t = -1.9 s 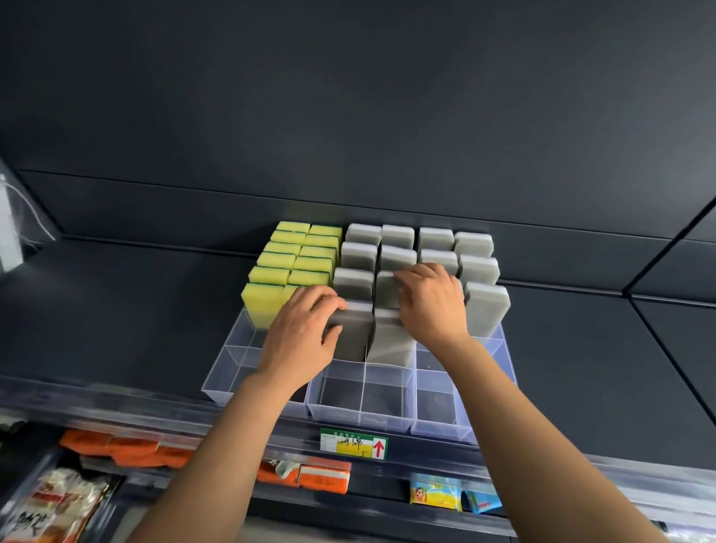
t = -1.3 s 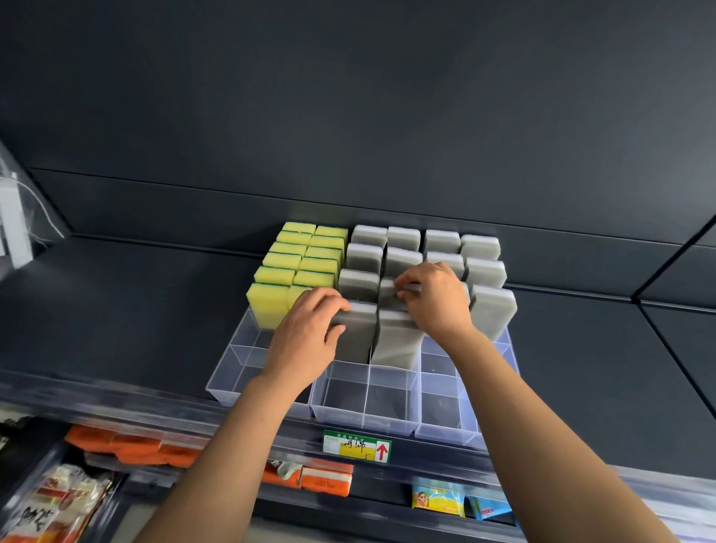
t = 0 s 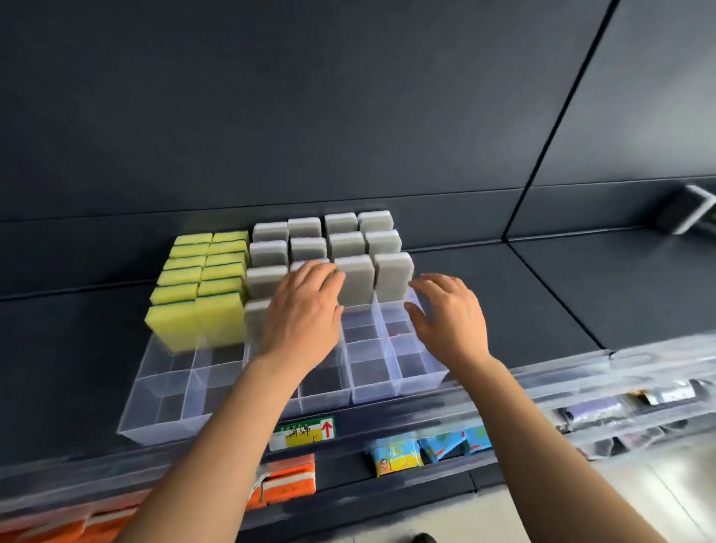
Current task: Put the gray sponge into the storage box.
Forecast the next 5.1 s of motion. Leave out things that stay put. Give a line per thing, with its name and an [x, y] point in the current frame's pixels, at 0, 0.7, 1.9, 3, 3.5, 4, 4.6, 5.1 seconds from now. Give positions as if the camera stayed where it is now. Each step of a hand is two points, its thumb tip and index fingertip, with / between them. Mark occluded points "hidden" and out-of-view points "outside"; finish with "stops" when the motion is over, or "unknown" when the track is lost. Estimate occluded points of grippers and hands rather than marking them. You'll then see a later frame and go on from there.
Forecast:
gray sponge: [685, 209] [685, 209] [713, 196] [714, 244] [675, 278] [614, 337] [494, 370] [399, 322]
gray sponge: hidden outside outside outside outside [663, 303] [539, 311] [437, 276]
left hand: [337, 309]/[338, 275] [598, 318]/[606, 294] outside outside/[714, 216] [672, 260]/[673, 244] [609, 317]/[608, 312] [477, 347]/[476, 342] [379, 303]/[375, 292]
right hand: [410, 306]/[414, 286] [673, 340]/[679, 318] outside outside outside/[711, 225] [646, 283]/[636, 262] [521, 294]/[524, 267] [426, 272]/[440, 248]

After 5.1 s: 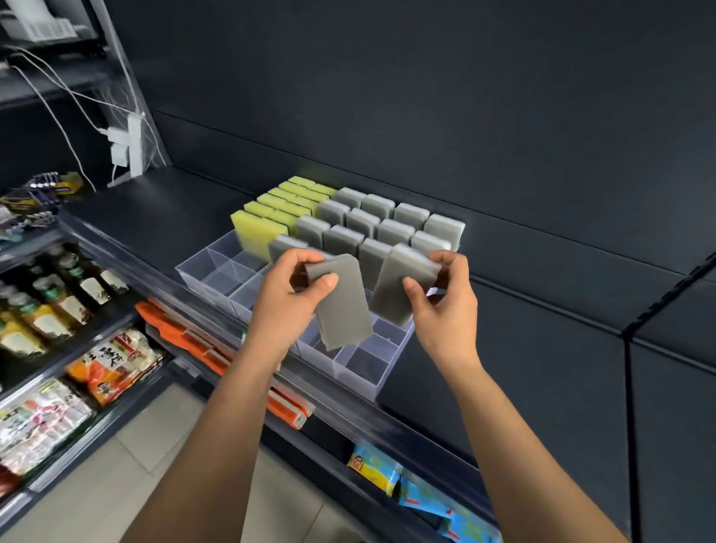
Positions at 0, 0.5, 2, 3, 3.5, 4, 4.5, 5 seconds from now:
gray sponge: [339, 301] [340, 270] [359, 296] [351, 287] stops
gray sponge: [403, 284] [391, 308] [388, 311] [395, 310] stops
left hand: [332, 275]/[325, 260] [335, 251]/[333, 220] [348, 284]/[365, 266] [473, 369]/[499, 340] outside outside outside outside
right hand: [407, 280]/[428, 261] [397, 311]/[409, 291] [400, 319]/[401, 295] [532, 428]/[563, 398] outside outside outside outside

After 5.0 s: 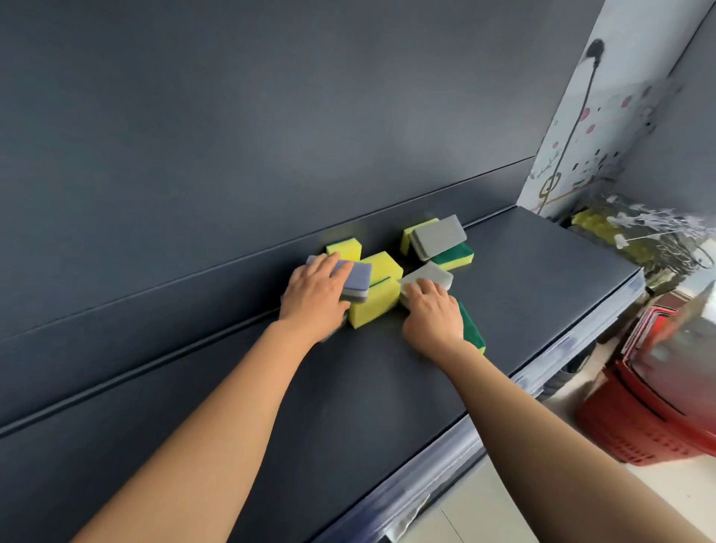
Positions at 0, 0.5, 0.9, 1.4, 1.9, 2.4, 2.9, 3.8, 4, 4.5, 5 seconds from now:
gray sponge: [349, 278] [338, 277] [303, 291] [199, 365] outside hidden hidden hidden hidden hidden hidden
gray sponge: [426, 280] [396, 299] [376, 275] [286, 311] outside hidden hidden hidden hidden hidden hidden
left hand: [349, 299]/[347, 257] [338, 279]/[331, 269] [288, 284]/[282, 253] [156, 359]/[148, 341] outside unknown
right hand: [409, 315]/[407, 288] [385, 313]/[404, 287] [362, 294]/[382, 254] [274, 288]/[275, 256] outside unknown

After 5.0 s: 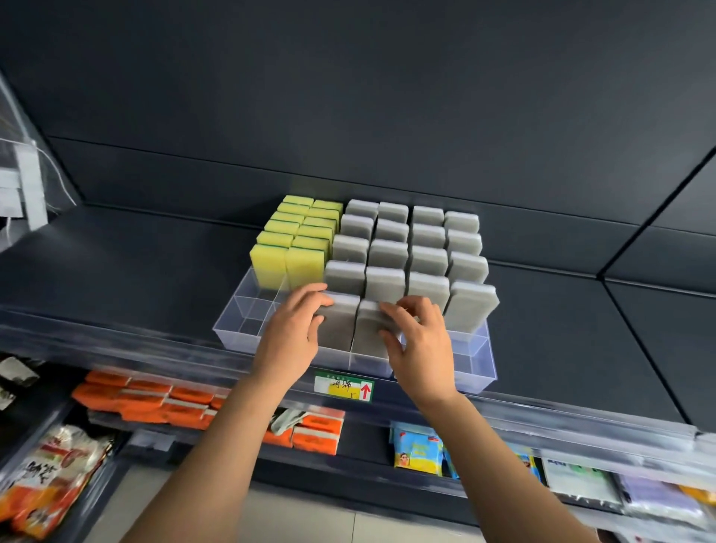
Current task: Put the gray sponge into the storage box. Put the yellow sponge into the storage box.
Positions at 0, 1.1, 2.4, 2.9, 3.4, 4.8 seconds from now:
left hand: [317, 320]/[330, 304] [558, 403]/[579, 372] outside outside outside outside
right hand: [387, 333]/[384, 306] [634, 426]/[650, 388] outside outside outside outside

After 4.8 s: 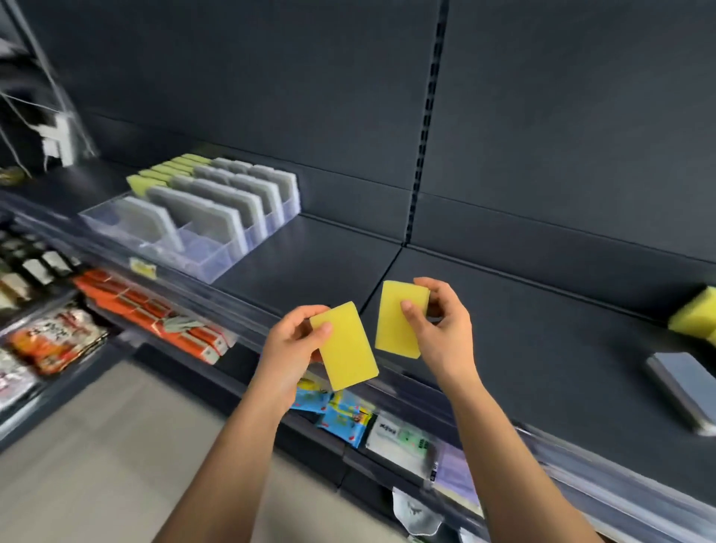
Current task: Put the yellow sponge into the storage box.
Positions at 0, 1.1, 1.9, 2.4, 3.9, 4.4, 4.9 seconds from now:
yellow sponge with green pad: [345, 346] [93, 266] [100, 196] [123, 188] [156, 213] [160, 214] [166, 210]
yellow sponge with green pad: [402, 319] [104, 226] [94, 170] [121, 181] [136, 197] [132, 196] [129, 195]
left hand: [328, 326]/[332, 313] [54, 247]/[54, 235] [66, 174]/[66, 165] [94, 167]/[88, 153] [124, 197]/[128, 184] [124, 198]/[128, 184] [126, 183]/[134, 171]
right hand: [405, 300]/[412, 284] [107, 212]/[111, 198] [99, 159]/[103, 150] [126, 180]/[130, 164] [140, 195]/[150, 185] [136, 195]/[145, 186] [149, 179]/[160, 171]

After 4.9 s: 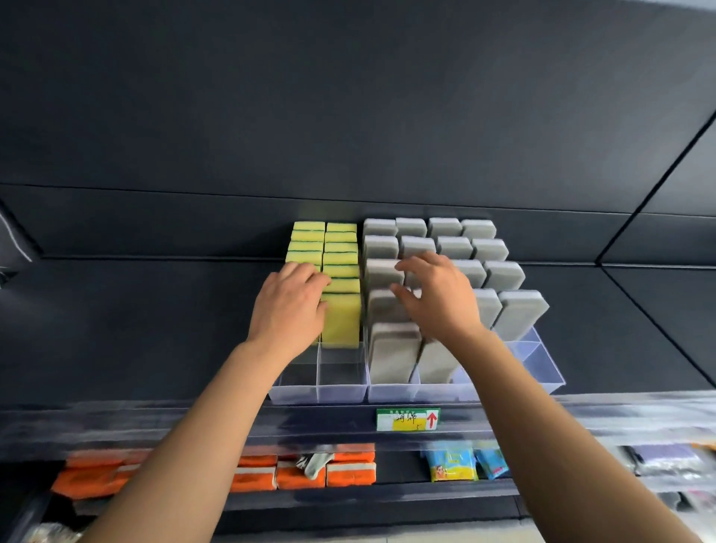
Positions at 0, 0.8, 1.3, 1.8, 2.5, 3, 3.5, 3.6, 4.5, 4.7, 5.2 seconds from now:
yellow sponge with green pad: hidden outside outside outside outside outside outside outside outside outside [599, 429]
yellow sponge with green pad: hidden outside outside outside outside outside outside outside outside outside [622, 359]
left hand: [326, 301]/[326, 278] [626, 329]/[633, 313] outside outside outside outside outside outside outside outside [612, 415]/[626, 407]
right hand: [395, 285]/[398, 268] outside outside outside outside outside outside outside outside outside [641, 344]/[623, 327]

